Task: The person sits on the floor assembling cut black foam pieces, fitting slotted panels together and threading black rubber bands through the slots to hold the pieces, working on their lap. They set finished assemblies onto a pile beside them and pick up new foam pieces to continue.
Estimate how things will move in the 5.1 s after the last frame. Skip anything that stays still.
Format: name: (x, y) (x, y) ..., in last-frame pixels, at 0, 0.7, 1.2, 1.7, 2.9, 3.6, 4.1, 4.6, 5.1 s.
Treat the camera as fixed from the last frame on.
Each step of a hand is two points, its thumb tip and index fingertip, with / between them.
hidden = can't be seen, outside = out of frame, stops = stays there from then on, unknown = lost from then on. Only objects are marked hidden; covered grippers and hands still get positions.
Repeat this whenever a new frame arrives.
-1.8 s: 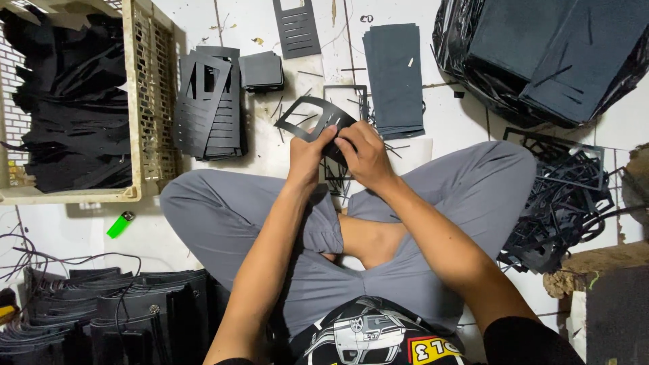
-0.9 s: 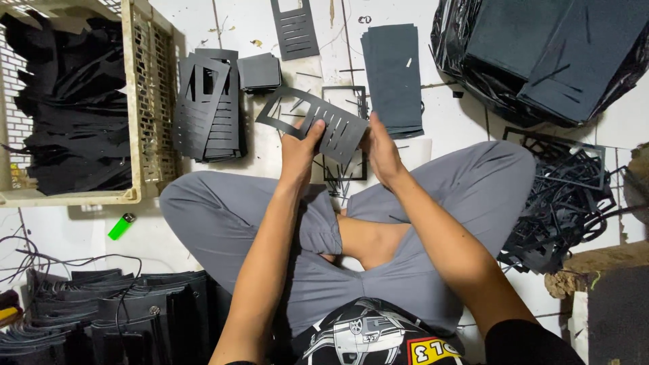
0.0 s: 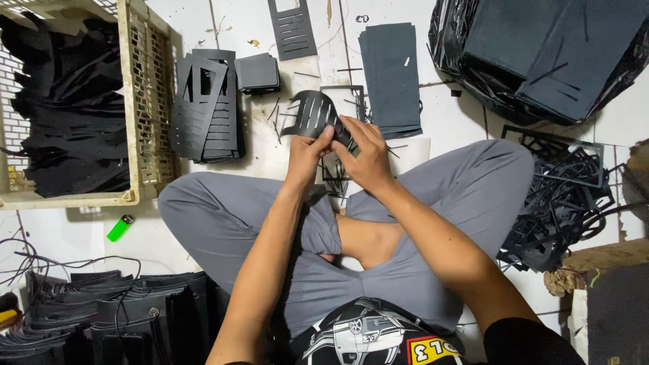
black slotted foam panel with window: (316, 112) (323, 115) (321, 119) (323, 117) (330, 126) (341, 133) (199, 119) (208, 108) (194, 102)
left hand: (334, 125)/(333, 141) (335, 124)/(331, 128) (335, 132)/(333, 134) (331, 129)/(332, 135) (333, 131)/(336, 132) (311, 162)/(315, 163) (186, 161)/(153, 149) (193, 119)/(174, 118) (181, 119)/(180, 118)
right hand: (331, 141)/(339, 117) (349, 137)/(358, 116) (335, 139)/(337, 146) (338, 141)/(340, 139) (384, 110)/(368, 139) (373, 120)/(373, 108) (228, 105)/(242, 85) (217, 124)/(242, 106) (193, 124)/(217, 90)

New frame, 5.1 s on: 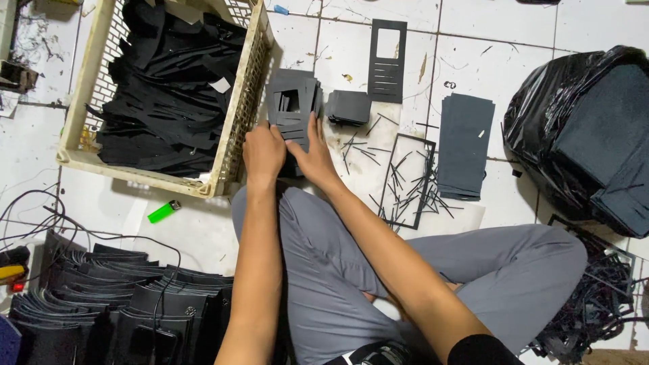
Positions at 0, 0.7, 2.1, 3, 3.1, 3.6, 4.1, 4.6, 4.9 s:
black slotted foam panel with window: (291, 118) (302, 133) stops
thin black rectangular foam frame: (408, 181) (408, 181) (403, 190) (406, 201) (422, 210) (569, 334) (606, 334) hidden hidden
stack of black slotted foam panels: (293, 123) (303, 133) stops
left hand: (273, 130)/(267, 126) (365, 157)/(372, 150) (415, 186)/(417, 177) (427, 205)/(420, 183) (424, 201)/(422, 182) (463, 229)/(466, 222) (457, 222)/(461, 214) (447, 191)/(442, 172) (448, 205)/(442, 182)
right hand: (287, 139)/(313, 112) (445, 198)/(441, 188) (426, 203)/(423, 198) (429, 197)/(421, 197) (445, 207)/(435, 209) (639, 340)/(633, 317) (614, 327)/(626, 322) (479, 182)/(485, 172) (482, 183)/(487, 173)

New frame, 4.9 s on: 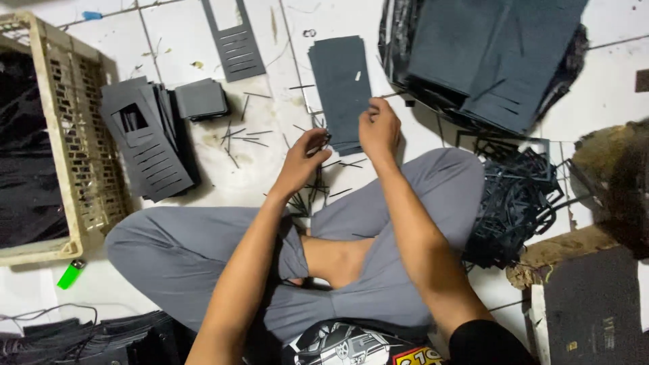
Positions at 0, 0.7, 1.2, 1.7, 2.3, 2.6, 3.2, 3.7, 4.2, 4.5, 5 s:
black slotted foam panel with window: (342, 92) (341, 92) (336, 112) (298, 175) (303, 176) (308, 175) (309, 173) (302, 166) (286, 171) (283, 157) (317, 179)
small black foam rectangle: hidden hidden hidden hidden hidden hidden (339, 136) (321, 129) (203, 96) stops
left hand: (332, 154)/(325, 131) (331, 159)/(327, 138) (300, 135)/(302, 122) (292, 141)/(303, 130) (286, 140)/(316, 138) (307, 159)/(314, 153) (305, 153)/(310, 154) (282, 147)/(286, 145) (261, 150)/(267, 147) (259, 143)/(271, 138) (286, 144)/(283, 140)
right hand: (366, 116)/(370, 103) (366, 116)/(371, 105) (328, 131)/(327, 129) (292, 191)/(293, 177) (337, 132)/(348, 119) (340, 129)/(331, 129) (334, 136)/(339, 144) (331, 133)/(328, 132) (235, 93)/(244, 73) (287, 130)/(289, 124) (322, 172)/(314, 160)

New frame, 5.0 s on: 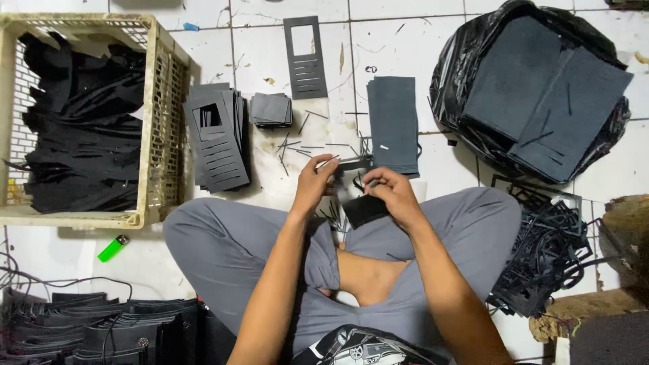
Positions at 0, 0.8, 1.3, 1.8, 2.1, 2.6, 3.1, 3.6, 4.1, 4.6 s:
black slotted foam panel with window: (360, 198) (358, 208) (366, 198) (383, 170) (382, 166) (380, 180) (344, 165) (328, 158) (359, 170) (355, 173)
thin black foam border strip: hidden (349, 163) (355, 145) (355, 149) (354, 146) (347, 158) (355, 194) (362, 226) (386, 192) (369, 191)
left hand: (340, 161)/(334, 158) (334, 160)/(338, 169) (338, 160)/(345, 172) (365, 176)/(364, 172) (377, 179)/(346, 135) (379, 185)/(370, 182) (338, 147)/(337, 163) (314, 141)/(318, 149) (348, 164)/(351, 166) (343, 158)/(350, 162)
right hand: (369, 191)/(362, 180) (354, 189)/(350, 189) (365, 170)/(363, 174) (411, 147)/(407, 154) (410, 146)/(406, 156) (414, 147)/(405, 153) (358, 185)/(360, 195) (370, 212)/(362, 209) (386, 152)/(374, 150) (369, 160)/(387, 143)

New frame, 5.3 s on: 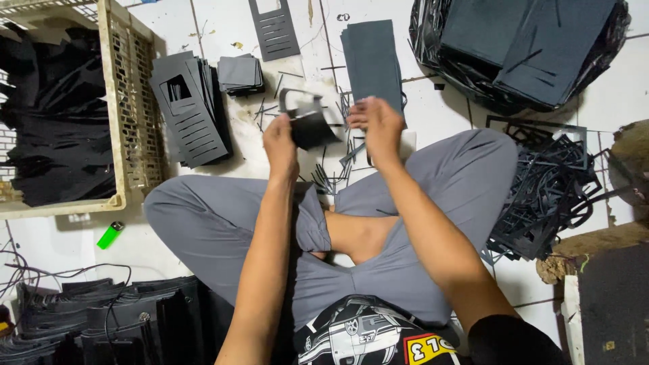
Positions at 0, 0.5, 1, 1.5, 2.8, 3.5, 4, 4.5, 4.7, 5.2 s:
black slotted foam panel with window: (310, 124) (327, 117) (311, 112) (331, 131) (334, 138) (337, 131) (336, 135) stops
left hand: (287, 115)/(296, 120) (316, 118)/(320, 120) (319, 123)/(319, 119) (315, 116)/(318, 117) (323, 125)/(326, 134) (328, 124)/(326, 128) (330, 125)/(328, 129) (325, 125)/(328, 128) (332, 130)/(328, 130) (325, 120)/(326, 124)
right hand: (373, 101)/(359, 102) (332, 135)/(332, 113) (327, 127)/(327, 124) (334, 129)/(334, 120) (327, 137)/(333, 140) (331, 135)/(341, 138) (334, 134)/(339, 138) (331, 132)/(333, 131) (335, 137)/(335, 132) (337, 125)/(338, 125)

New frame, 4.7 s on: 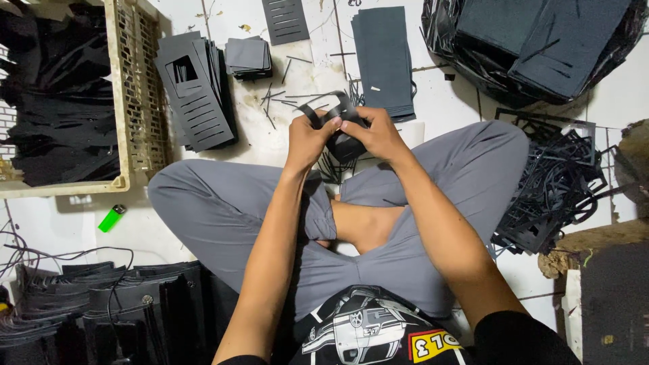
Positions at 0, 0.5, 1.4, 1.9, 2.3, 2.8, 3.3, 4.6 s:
black slotted foam panel with window: (341, 126) (339, 127) (327, 122) (335, 121) (339, 120) (339, 124) (335, 120) (329, 119)
left hand: (339, 121)/(335, 122) (333, 111)/(333, 115) (314, 107)/(318, 112) (325, 108)/(330, 113) (336, 115)/(332, 123) (330, 108)/(331, 123) (340, 113)/(335, 120) (324, 108)/(327, 116)
right hand: (342, 128)/(342, 123) (344, 116)/(345, 116) (381, 97)/(365, 102) (348, 123)/(345, 109) (336, 127)/(339, 126) (334, 134)/(336, 132) (342, 124)/(340, 123) (338, 122)/(336, 112)

